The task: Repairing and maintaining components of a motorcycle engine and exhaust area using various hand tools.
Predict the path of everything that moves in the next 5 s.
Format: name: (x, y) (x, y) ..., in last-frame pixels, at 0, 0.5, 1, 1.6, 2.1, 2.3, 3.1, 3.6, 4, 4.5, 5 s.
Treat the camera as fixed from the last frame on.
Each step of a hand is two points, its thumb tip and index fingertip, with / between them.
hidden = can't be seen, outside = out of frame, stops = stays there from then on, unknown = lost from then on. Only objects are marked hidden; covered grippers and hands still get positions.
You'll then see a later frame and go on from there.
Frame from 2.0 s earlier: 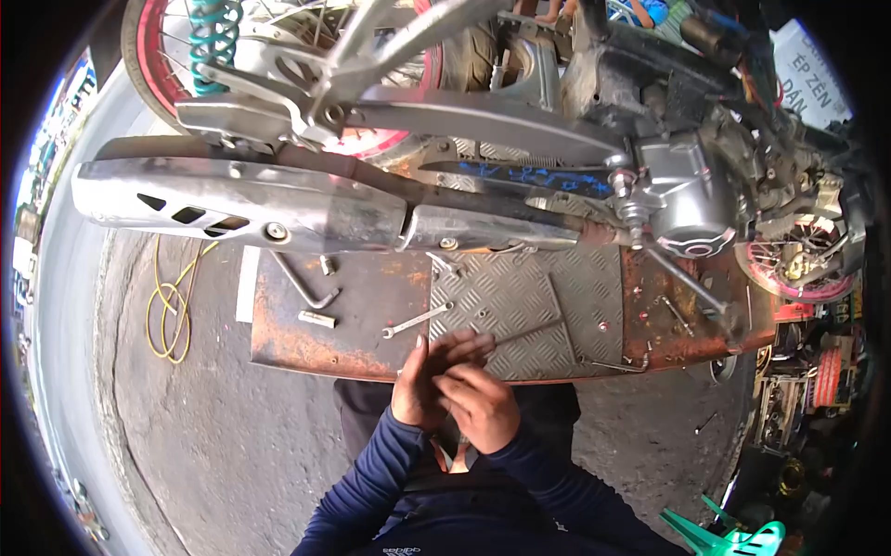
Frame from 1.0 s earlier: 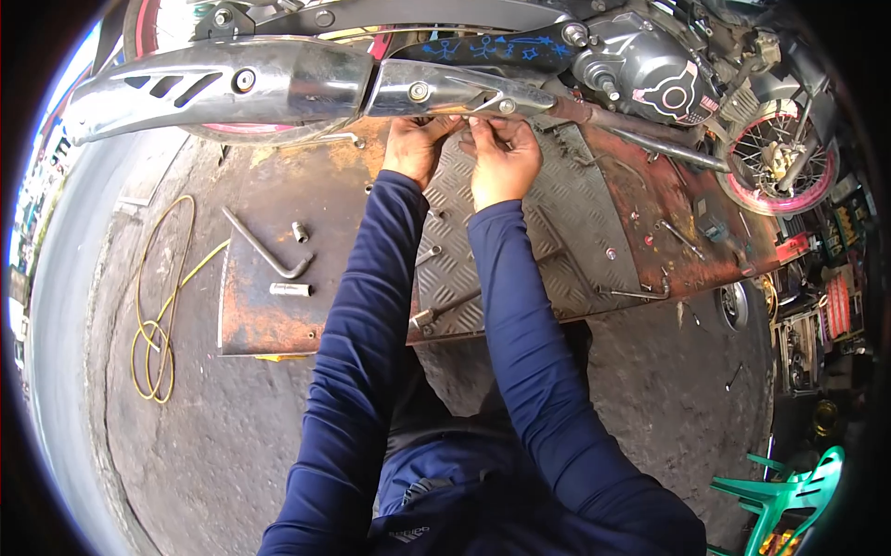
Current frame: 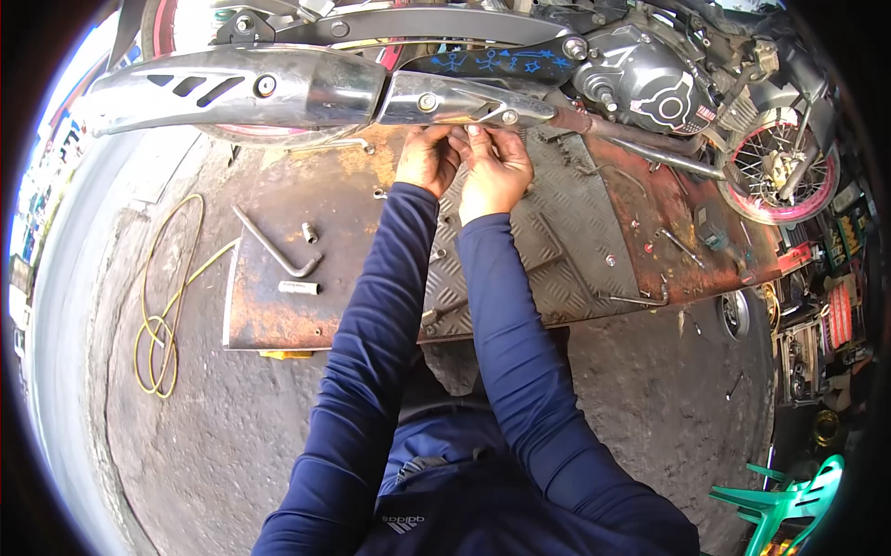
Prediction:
left hand: (447, 123)/(453, 115) (448, 124)/(451, 115) (443, 129)/(454, 119) (448, 131)/(455, 120) (444, 133)/(449, 126) (439, 141)/(445, 136) (425, 142)/(445, 131) (426, 144)/(443, 132) (422, 138)/(438, 141) (429, 142)/(454, 138) (436, 149)/(436, 149)
right hand: (476, 125)/(480, 122) (478, 125)/(476, 124) (470, 132)/(476, 128) (465, 135)/(476, 132) (475, 130)/(471, 133) (468, 140)/(450, 147) (451, 147)/(451, 146) (448, 149)/(449, 146) (452, 140)/(442, 147) (478, 134)/(466, 137) (459, 127)/(449, 136)

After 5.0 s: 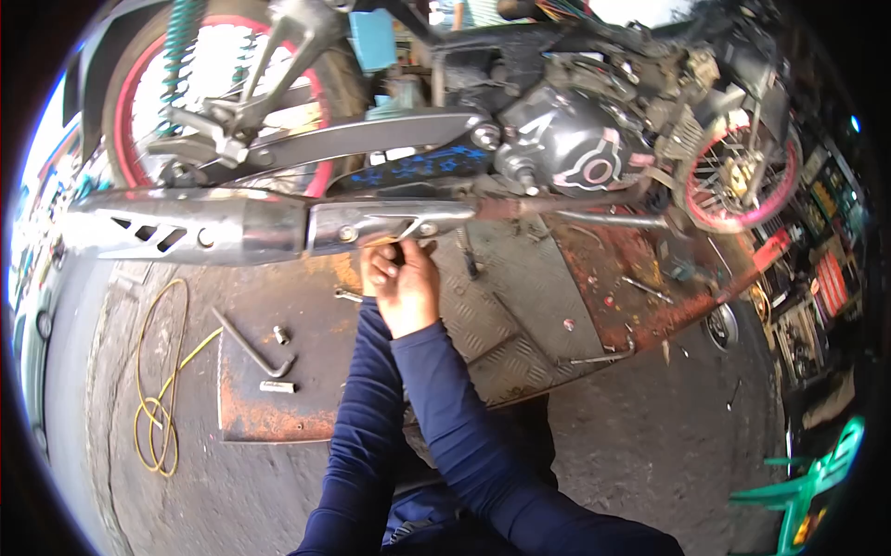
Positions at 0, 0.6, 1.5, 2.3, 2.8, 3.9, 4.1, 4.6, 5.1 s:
teal cordless impact wrench: (682, 267) (682, 267) (682, 267) (729, 329) (535, 461) (434, 302) stops
short dark socket: hidden hidden hidden hidden (480, 398) (426, 239) stops
left hand: (406, 240)/(405, 241) (486, 395)/(485, 387) (347, 337)/(345, 327) (492, 405)/(490, 389) (483, 377)/(492, 400) (403, 217)/(412, 205) (405, 214)/(417, 204) (422, 225)/(415, 212) (424, 231)/(418, 212)
right hand: (415, 230)/(406, 240) (557, 375)/(555, 382) (710, 314)/(707, 312) (745, 318)/(731, 305) (545, 451)/(538, 414) (442, 317)/(464, 274) (441, 315)/(471, 268) (448, 317)/(476, 263) (452, 308)/(470, 258)

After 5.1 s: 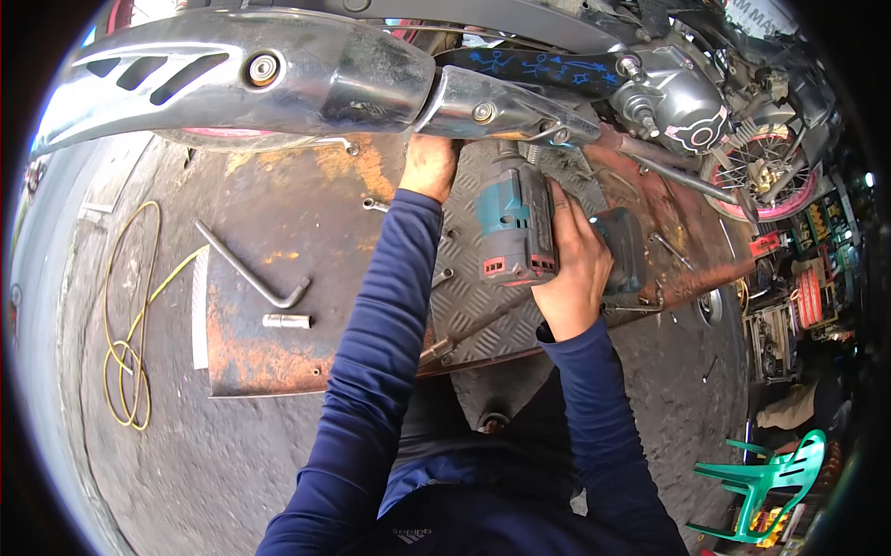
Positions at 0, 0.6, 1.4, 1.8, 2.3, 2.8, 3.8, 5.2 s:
teal cordless impact wrench: (521, 225) (526, 219) (522, 222) (619, 388) (713, 388) (649, 389) (636, 400) (636, 400)
round metal bowl of tools: (707, 306) (707, 306) (707, 306) (707, 306) (707, 306) (707, 306) (677, 340) (665, 353)
short dark socket: (508, 149) (508, 146) (467, 236) (451, 270) hidden hidden hidden (596, 383)
left hand: (468, 139)/(466, 116) (457, 131)/(460, 113) (484, 147)/(498, 146) (456, 285)/(456, 265) (396, 223)/(415, 200) (661, 353)/(668, 346) (691, 301)/(689, 289) (604, 391)/(599, 391)
right hand: (523, 234)/(554, 178) (521, 239)/(558, 178) (534, 256)/(555, 186) (628, 364)/(628, 336) (704, 381)/(706, 373) (644, 392)/(653, 379) (650, 353)/(654, 356) (658, 362)/(659, 351)

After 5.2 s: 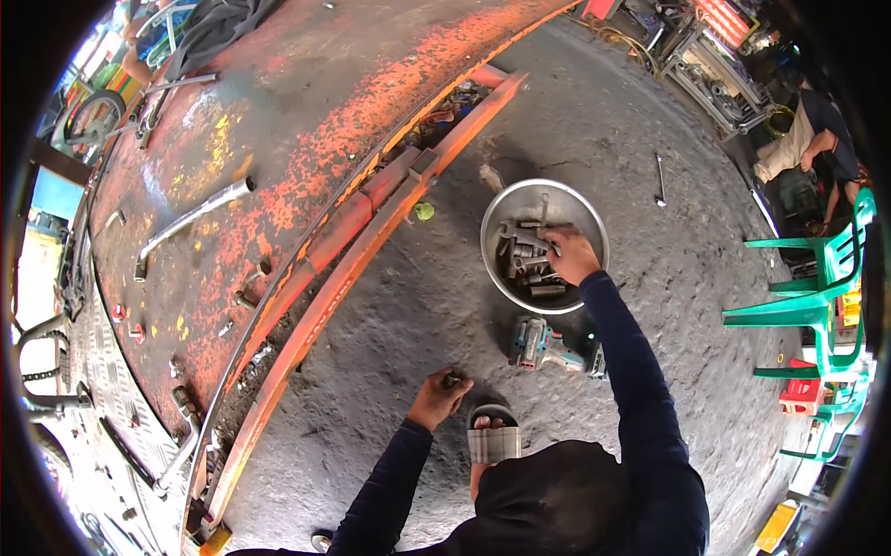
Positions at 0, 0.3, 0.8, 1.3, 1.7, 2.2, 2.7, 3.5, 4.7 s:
teal cordless impact wrench: (548, 347) (548, 347) (548, 347) (548, 347) (548, 347) (493, 392) outside outside (349, 472)
steel combination wrench: hidden hidden hidden hidden (508, 325) outside (147, 528) outside outside
short dark socket: (450, 379) (453, 377) (448, 382) (461, 381) (485, 387) hidden hidden outside hidden
left hand: (471, 381)/(466, 382) (471, 377)/(470, 376) (468, 382)/(467, 381) (482, 381)/(480, 381) (489, 350)/(499, 336) outside/(300, 540) (150, 522)/(122, 501) outside outside
right hand: (551, 252)/(543, 234) (569, 261)/(571, 233) (563, 234)/(565, 217) (560, 259)/(553, 250) (562, 330)/(560, 321) (508, 411)/(506, 387) outside outside (337, 474)/(351, 442)

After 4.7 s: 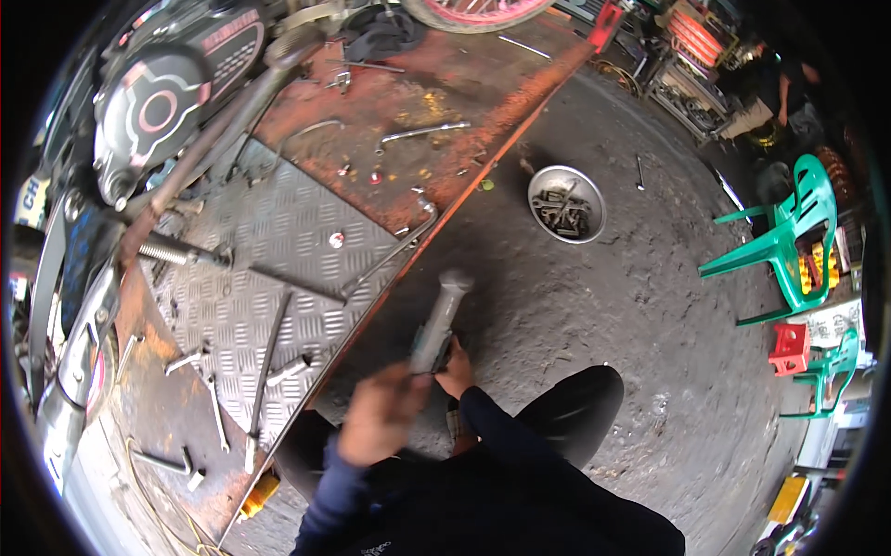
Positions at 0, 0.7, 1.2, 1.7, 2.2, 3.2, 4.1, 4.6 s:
teal cordless impact wrench: (440, 356) (483, 364) (471, 342) (469, 345) (462, 342) (474, 347) (324, 370) (182, 349)
round metal bowl of tools: (565, 204) (582, 200) (567, 204) (539, 247) stops
steel combination wrench: (440, 322) hidden hidden hidden hidden (209, 400) hidden hidden
short chrome socket: hidden hidden hidden hidden hidden (501, 300) (280, 276) (161, 287)
left hand: (422, 380)/(419, 385) (489, 365)/(472, 325) (483, 362)/(465, 321) (480, 360)/(460, 322) (474, 353)/(456, 326) (194, 406)/(206, 383) (125, 299)/(141, 285) (126, 281)/(152, 274)
right hand: (430, 359)/(445, 328) (568, 237)/(567, 229) (551, 237)/(549, 224) (551, 242)/(548, 232) (524, 243)/(526, 235) (445, 369)/(461, 362) (340, 373)/(325, 317) (199, 352)/(175, 311)

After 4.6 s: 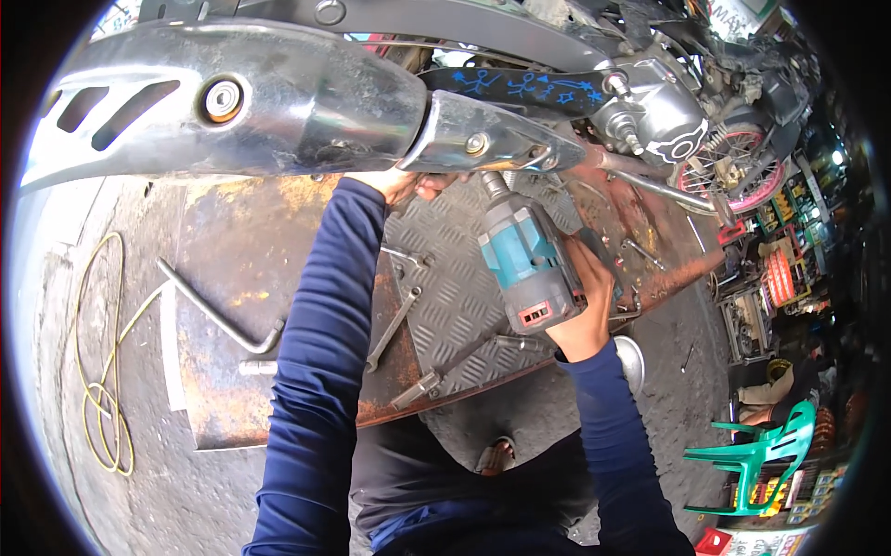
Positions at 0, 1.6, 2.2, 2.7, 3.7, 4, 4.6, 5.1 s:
teal cordless impact wrench: (532, 261) (522, 253) (587, 410) (563, 444) (484, 428) (255, 199) (202, 227) (226, 237)
steel combination wrench: hidden hidden (353, 268) (353, 268) (248, 314) (208, 333) hidden hidden
long steel socket: (518, 342) (518, 342) (517, 388) (514, 433) (333, 163) (204, 10) (172, 12) (197, 18)
short chrome socket: (494, 185) (475, 173) (466, 334) (466, 334) hidden hidden hidden hidden
left hand: (442, 132)/(461, 158) (396, 154)/(400, 138) (503, 353)/(518, 336) (493, 426)/(508, 400) (352, 251)/(354, 231) (167, 357)/(164, 331) unknown
right hand: (530, 276)/(553, 232) (553, 262)/(552, 207) (590, 406)/(590, 380) (573, 418)/(554, 426) (478, 429)/(523, 304) (304, 261)/(360, 124) (260, 295)/(323, 159) (249, 321)/(290, 175)

